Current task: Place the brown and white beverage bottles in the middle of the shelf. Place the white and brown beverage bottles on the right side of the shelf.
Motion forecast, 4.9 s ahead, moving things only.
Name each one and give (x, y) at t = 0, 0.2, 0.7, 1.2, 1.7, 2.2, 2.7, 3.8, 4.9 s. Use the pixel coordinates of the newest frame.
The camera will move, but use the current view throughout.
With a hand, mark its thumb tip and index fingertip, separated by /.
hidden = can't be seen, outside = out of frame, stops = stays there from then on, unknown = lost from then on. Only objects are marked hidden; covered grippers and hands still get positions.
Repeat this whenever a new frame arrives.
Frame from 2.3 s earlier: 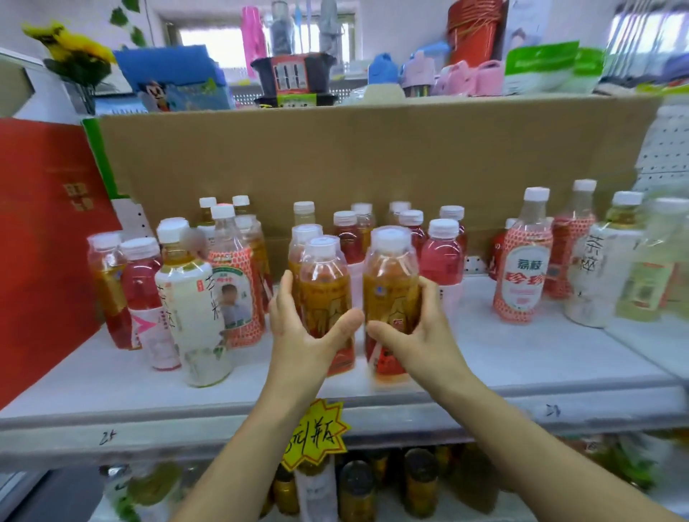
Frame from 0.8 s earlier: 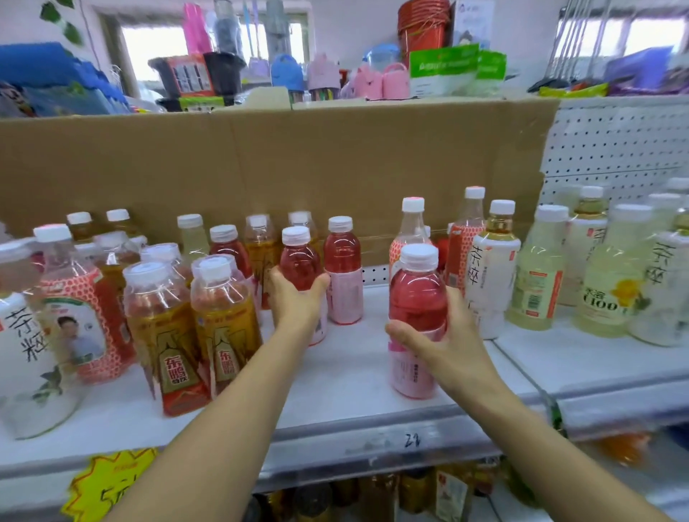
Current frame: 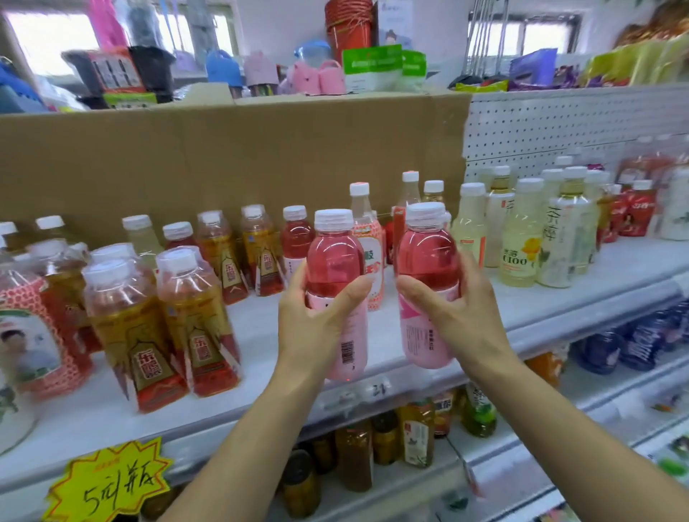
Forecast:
pink vitamin water bottle: (427, 285) (506, 303) outside outside outside outside outside (682, 194) (682, 194)
pink vitamin water bottle: (336, 295) (419, 317) outside outside outside outside outside stops
white-label tea bottle: (678, 199) (678, 199) (678, 199) (678, 199) (678, 199) (678, 199) (678, 199) outside (684, 210)
white-label tea bottle: hidden hidden hidden hidden hidden (576, 198) (576, 198) (576, 198) (665, 202)
left hand: (374, 280)/(350, 259) (443, 294)/(410, 270) outside/(677, 295) outside outside outside/(654, 182) outside/(688, 143) outside (674, 161)/(653, 150)
right hand: (399, 281)/(421, 245) (475, 295)/(490, 253) outside outside outside outside outside outside outside

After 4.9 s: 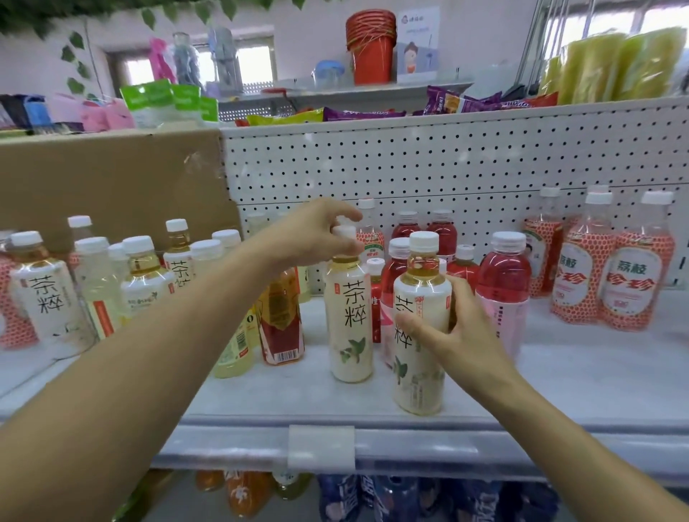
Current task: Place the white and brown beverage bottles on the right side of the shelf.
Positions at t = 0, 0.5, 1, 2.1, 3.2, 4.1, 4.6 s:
white-label tea bottle: (421, 325) (419, 325) (287, 402) outside outside outside outside
white-label tea bottle: (349, 306) (345, 320) (190, 415) outside outside outside outside
left hand: (366, 244)/(366, 221) (351, 240)/(347, 249) (155, 304)/(184, 314) outside outside outside outside
right hand: (396, 314)/(418, 279) (394, 311)/(410, 277) (242, 397)/(273, 341) outside outside outside outside

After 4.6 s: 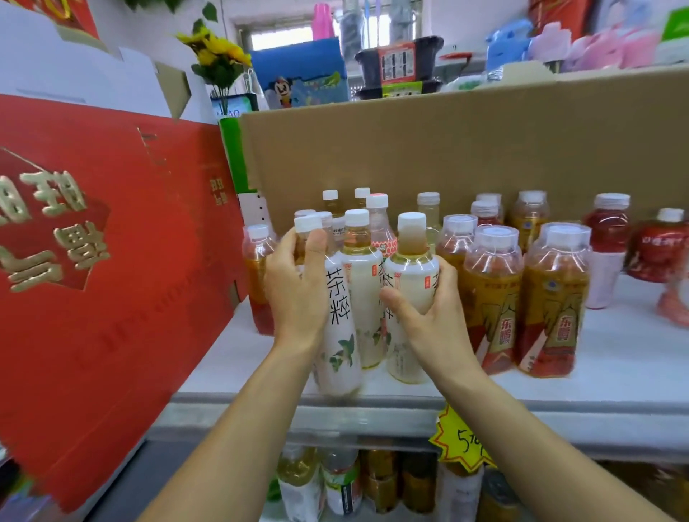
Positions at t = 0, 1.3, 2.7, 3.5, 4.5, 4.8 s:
amber energy drink bottle: (491, 299) (511, 297) (591, 221) stops
amber energy drink bottle: (553, 301) (553, 300) (571, 274) (565, 260) stops
amber energy drink bottle: (454, 253) (454, 253) (454, 253) (538, 278) (546, 270) (546, 270)
pink vitamin water bottle: (486, 219) (486, 219) (486, 219) (486, 219) (515, 296) (517, 293)
white-label tea bottle: (410, 299) (395, 296) stops
white-label tea bottle: (328, 307) (345, 305) stops
left hand: (316, 227)/(325, 236) (553, 258)/(504, 204) (554, 181)/(543, 160) (498, 165)/(468, 190) (538, 235)/(515, 230) (549, 239)/(515, 235)
right hand: (381, 291)/(418, 254) (527, 264)/(564, 208) (554, 290)/(569, 252) (545, 279)/(563, 213) (594, 239)/(618, 196) (576, 241)/(612, 223)

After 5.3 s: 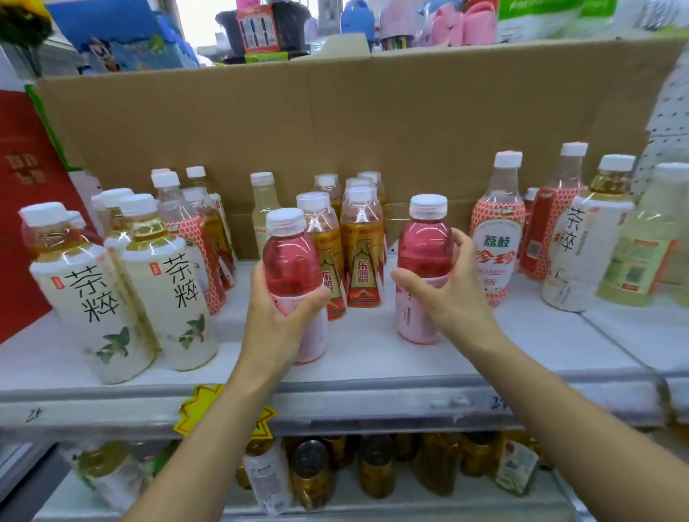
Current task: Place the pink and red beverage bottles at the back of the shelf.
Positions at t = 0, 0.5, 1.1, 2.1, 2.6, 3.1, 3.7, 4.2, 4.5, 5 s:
pink vitamin water bottle: (294, 285) (332, 293) (627, 436) outside outside outside outside outside outside outside
pink vitamin water bottle: (424, 269) (435, 289) outside outside outside outside outside outside outside outside
left hand: (330, 290)/(291, 254) (376, 298)/(322, 241) outside/(585, 324) outside outside outside outside outside outside outside
right hand: (393, 275)/(438, 227) (389, 304)/(447, 235) outside outside outside outside outside outside outside outside

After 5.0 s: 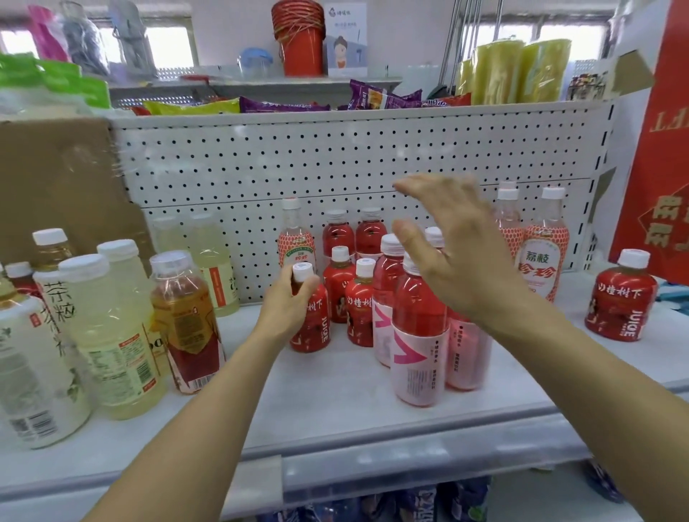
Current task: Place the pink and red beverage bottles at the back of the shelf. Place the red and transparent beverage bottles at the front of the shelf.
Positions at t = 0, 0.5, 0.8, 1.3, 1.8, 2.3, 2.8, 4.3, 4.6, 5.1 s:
small red juice bottle: (308, 309) (277, 338) (264, 348) (237, 366) (213, 367) outside outside outside outside outside
small red juice bottle: (363, 303) (358, 306) (347, 313) (300, 352) (301, 354) (200, 502) outside outside stops
left hand: (319, 275)/(312, 273) (285, 296)/(282, 293) (271, 304)/(270, 302) (267, 366)/(239, 320) (239, 373)/(215, 314) outside/(92, 430) outside outside outside outside
right hand: (398, 217)/(397, 183) (361, 262)/(354, 258) (345, 278)/(339, 275) (271, 360)/(294, 300) (268, 365)/(303, 302) outside/(206, 413) outside outside outside outside

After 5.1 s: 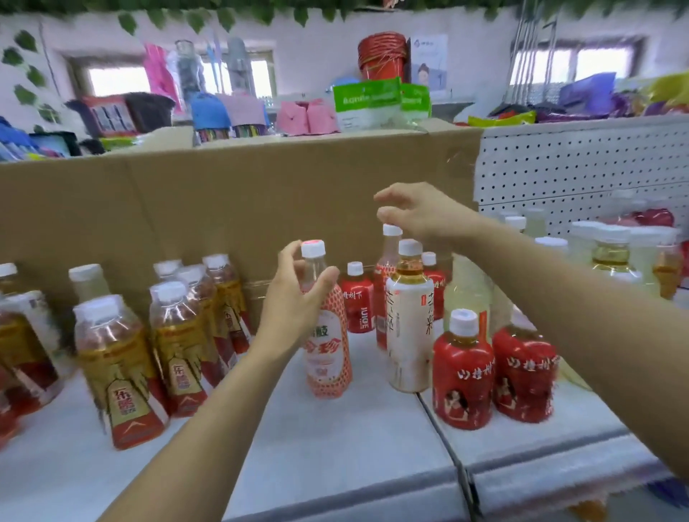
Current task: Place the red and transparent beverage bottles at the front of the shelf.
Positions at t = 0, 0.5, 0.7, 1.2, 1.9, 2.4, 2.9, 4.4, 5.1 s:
lychee soda bottle: (323, 321) (300, 329) (276, 341) (275, 340) (349, 387) outside outside outside outside
lychee soda bottle: (389, 288) (375, 300) (352, 319) (347, 326) (453, 374) outside outside outside outside
left hand: (334, 266)/(307, 239) (301, 271)/(297, 253) (273, 282)/(273, 263) (296, 354)/(253, 302) (416, 416)/(331, 335) outside outside outside outside
right hand: (378, 209)/(372, 197) (362, 253)/(355, 246) (336, 262)/(328, 257) (312, 342)/(346, 290) (424, 405)/(459, 329) outside outside outside outside

